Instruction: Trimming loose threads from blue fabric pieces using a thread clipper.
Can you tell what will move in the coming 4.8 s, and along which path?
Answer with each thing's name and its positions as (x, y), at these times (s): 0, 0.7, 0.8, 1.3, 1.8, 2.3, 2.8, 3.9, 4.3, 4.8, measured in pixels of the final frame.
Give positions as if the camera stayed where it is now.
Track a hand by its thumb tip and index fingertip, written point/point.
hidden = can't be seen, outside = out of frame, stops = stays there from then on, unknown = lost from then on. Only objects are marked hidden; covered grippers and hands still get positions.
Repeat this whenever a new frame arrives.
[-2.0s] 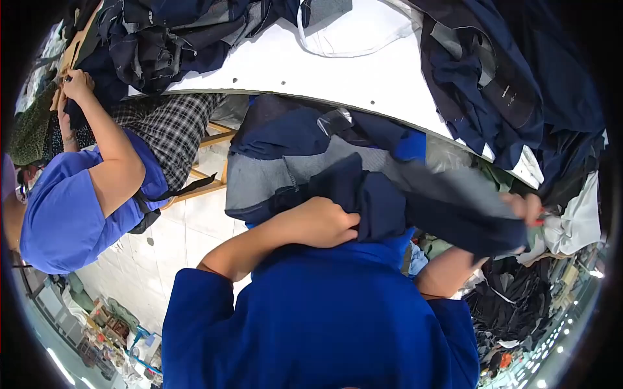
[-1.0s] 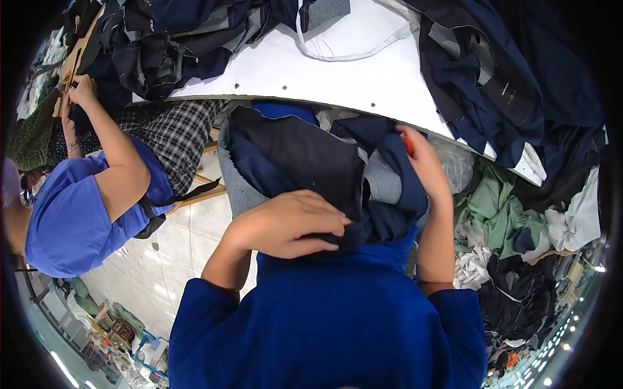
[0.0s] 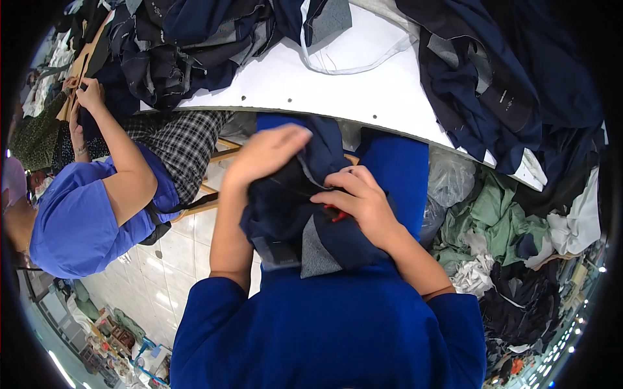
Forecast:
navy and grey fabric piece: (302, 199) (385, 178) (400, 181) (342, 169) (334, 156) (363, 175) (379, 175) (315, 162) stops
red thread clipper: (338, 212) (522, 177) (527, 186) (382, 194) (441, 159) (451, 162) (459, 165) (436, 199) (425, 188) (426, 189)
left hand: (306, 135)/(305, 139) (369, 176)/(366, 170) (371, 233)/(370, 227) (319, 111)/(336, 102) (381, 206)/(393, 195) (403, 162)/(417, 149) (398, 174)/(382, 165) (397, 169)/(399, 160) (400, 174)/(405, 165) (399, 178)/(404, 168)
right hand: (336, 206)/(322, 197) (536, 174)/(540, 179) (543, 181)/(537, 193) (368, 195)/(358, 192) (416, 149)/(410, 138) (424, 184)/(417, 171) (473, 162)/(437, 138) (420, 206)/(431, 183) (409, 188)/(422, 170) (410, 187)/(421, 176)

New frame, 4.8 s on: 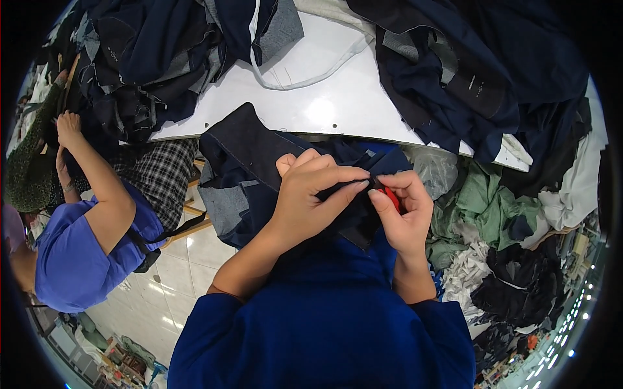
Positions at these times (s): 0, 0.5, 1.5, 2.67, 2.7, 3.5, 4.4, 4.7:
red thread clipper: (388, 195) (413, 196) (405, 187) (385, 197) (384, 196) (381, 190) (377, 193) (374, 195)
left hand: (357, 188)/(361, 177) (360, 203)/(347, 189) (353, 187)/(335, 190) (345, 177)/(324, 185) (345, 176)/(324, 185) (341, 174)/(319, 189) (344, 187)/(325, 190) (346, 194)/(349, 173)
right hand: (372, 195)/(381, 183) (384, 190)/(384, 188) (378, 189)/(383, 187) (371, 199)/(392, 168) (367, 199)/(388, 170) (363, 190)/(381, 165) (354, 204)/(375, 151) (356, 207)/(368, 169)

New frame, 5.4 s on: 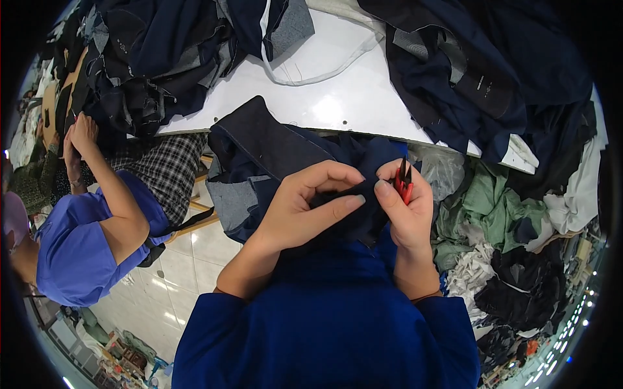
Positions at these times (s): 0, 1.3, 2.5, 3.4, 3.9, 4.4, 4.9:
navy and grey fabric piece: (274, 180) (296, 191) (266, 176) (271, 175) (265, 171) (260, 172) (274, 174)
red thread clipper: (403, 183) (415, 178) (421, 191) (397, 197) (415, 184) (411, 175) (422, 175)
left hand: (354, 198)/(361, 182) outside (356, 191)/(363, 173) (352, 196)/(347, 192) (342, 173)/(353, 168) (353, 197)/(352, 184) (354, 189)/(358, 172)
right hand: (374, 185)/(378, 183) (395, 180)/(391, 180) (400, 196)/(397, 194) (365, 189)/(363, 185) (388, 183)/(384, 180) (386, 171)/(378, 161) (406, 169)/(390, 146)

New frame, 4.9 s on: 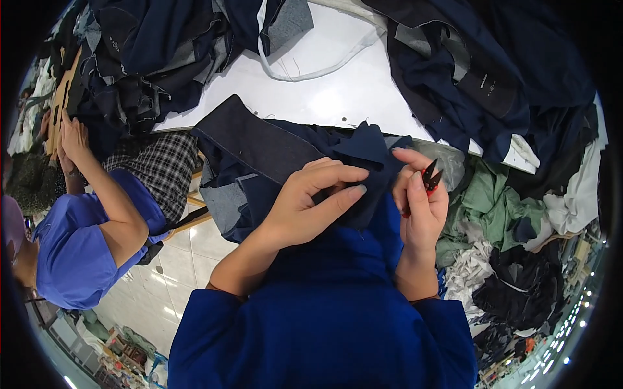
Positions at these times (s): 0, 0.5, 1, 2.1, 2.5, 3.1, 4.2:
red thread clipper: (428, 182) (411, 182) (417, 190) (398, 185) (404, 200) (389, 205) (396, 207)
left hand: (358, 194)/(364, 176) (357, 204)/(368, 177) (353, 190)/(357, 171) (361, 202)/(361, 193) (359, 195)/(360, 187) (347, 193)/(360, 185) (346, 189)/(361, 183)
right hand: (413, 175)/(397, 150) (375, 176)/(375, 164) (430, 186)/(418, 141) (398, 189)/(396, 154) (387, 206)/(398, 173) (375, 207)/(387, 177) (380, 202)/(390, 178)

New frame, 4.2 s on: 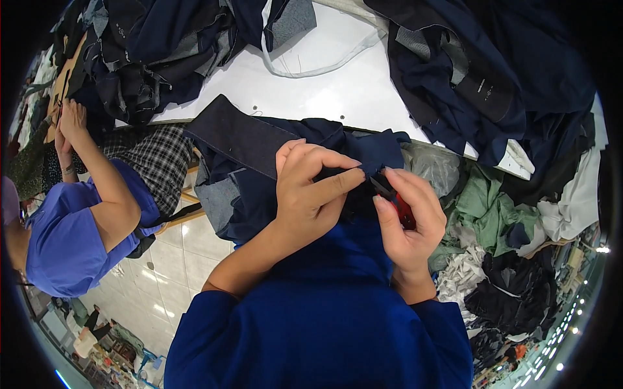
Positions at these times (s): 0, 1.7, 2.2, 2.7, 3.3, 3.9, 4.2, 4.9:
navy and grey fabric piece: (271, 177) hidden (277, 182) (276, 183) (278, 188) (279, 190) (280, 191) (283, 193)
red thread clipper: (395, 201) (386, 211) (397, 204) (383, 209) (389, 216) (389, 217) (386, 218) (392, 229)
right hand: (379, 196)/(390, 172) (375, 211)/(382, 183) (379, 203)/(393, 174) (369, 209)/(378, 180) (374, 217)/(384, 190) (371, 218)/(382, 190) (371, 221)/(382, 190) (375, 229)/(383, 203)

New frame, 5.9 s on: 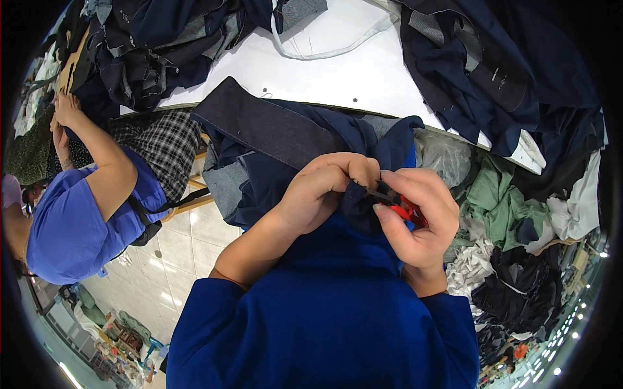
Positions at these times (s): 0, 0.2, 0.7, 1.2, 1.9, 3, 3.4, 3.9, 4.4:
navy and grey fabric piece: (282, 165) (283, 165) (287, 165) (286, 166) (291, 166) (300, 168) (291, 165) (280, 162) (282, 164)
red thread clipper: (399, 204) (400, 205) (400, 208) (399, 208) (428, 191) (445, 176) (414, 189) (417, 191) (427, 205)
left hand: (343, 187)/(350, 199) (346, 188)/(352, 198) (345, 189)/(349, 199) (346, 189)/(350, 199) (348, 190)/(358, 199) (362, 188)/(375, 200) (375, 192)/(380, 174) (362, 185)/(374, 176) (363, 198)/(376, 190)
right hand: (383, 205)/(391, 176) (383, 205)/(390, 176) (384, 208)/(393, 177) (384, 206)/(391, 179) (402, 196)/(420, 162) (414, 164)/(412, 155) (384, 180)/(379, 160) (386, 185)/(394, 158) (401, 181)/(411, 180)

